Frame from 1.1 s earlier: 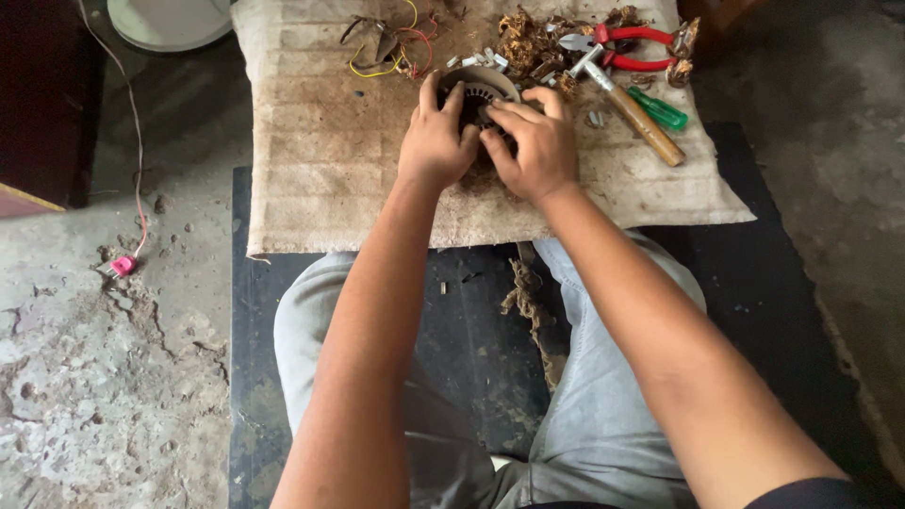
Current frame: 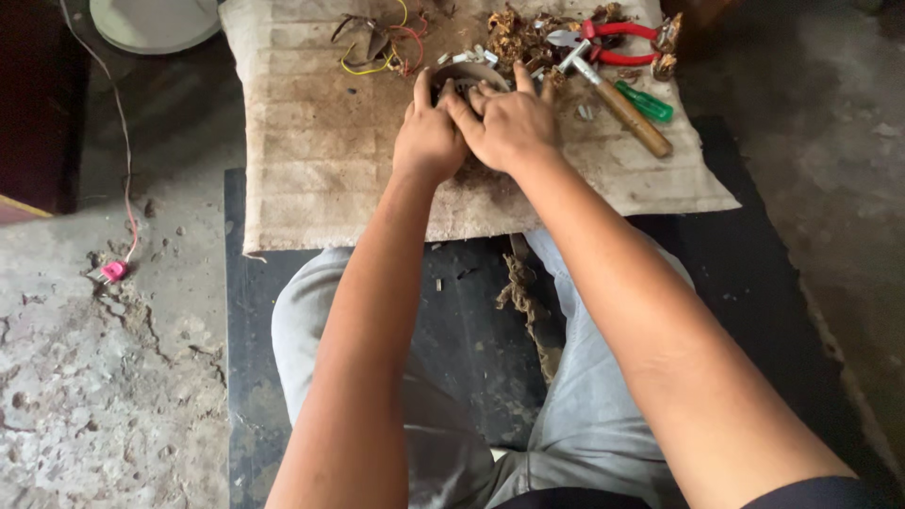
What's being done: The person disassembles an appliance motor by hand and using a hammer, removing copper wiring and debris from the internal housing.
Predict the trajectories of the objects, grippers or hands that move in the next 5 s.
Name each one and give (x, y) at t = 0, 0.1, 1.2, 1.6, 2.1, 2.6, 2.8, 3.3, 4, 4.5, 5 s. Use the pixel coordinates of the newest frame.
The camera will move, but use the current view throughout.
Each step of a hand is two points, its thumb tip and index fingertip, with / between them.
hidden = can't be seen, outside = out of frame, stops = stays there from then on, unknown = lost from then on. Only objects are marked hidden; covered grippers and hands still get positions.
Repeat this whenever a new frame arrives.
left hand: (458, 111)/(451, 80) (459, 115)/(451, 78) (461, 112)/(450, 81) (464, 130)/(447, 84) (462, 132)/(446, 86) (459, 111)/(445, 77) (462, 128)/(447, 84) (458, 120)/(445, 79) (460, 122)/(445, 84) (458, 114)/(444, 82) (463, 125)/(444, 81)
right hand: (449, 100)/(472, 88) (452, 114)/(478, 93) (452, 98)/(473, 78) (461, 135)/(489, 108) (456, 133)/(485, 107) (459, 105)/(475, 84) (458, 128)/(482, 107) (449, 106)/(478, 82) (456, 123)/(479, 101) (453, 104)/(472, 93) (492, 130)/(488, 119)

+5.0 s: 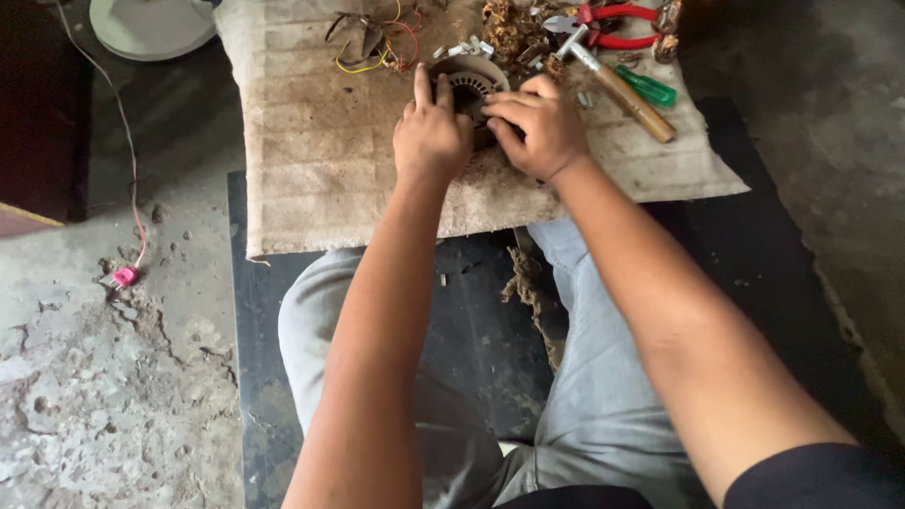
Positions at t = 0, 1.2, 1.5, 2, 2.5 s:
left hand: (460, 118)/(439, 75) (507, 167)/(491, 103) (527, 163)/(500, 83) (514, 180)/(495, 96) (517, 169)/(496, 78)
right hand: (488, 123)/(484, 112) (518, 98)/(527, 88) (517, 102)/(524, 88) stops

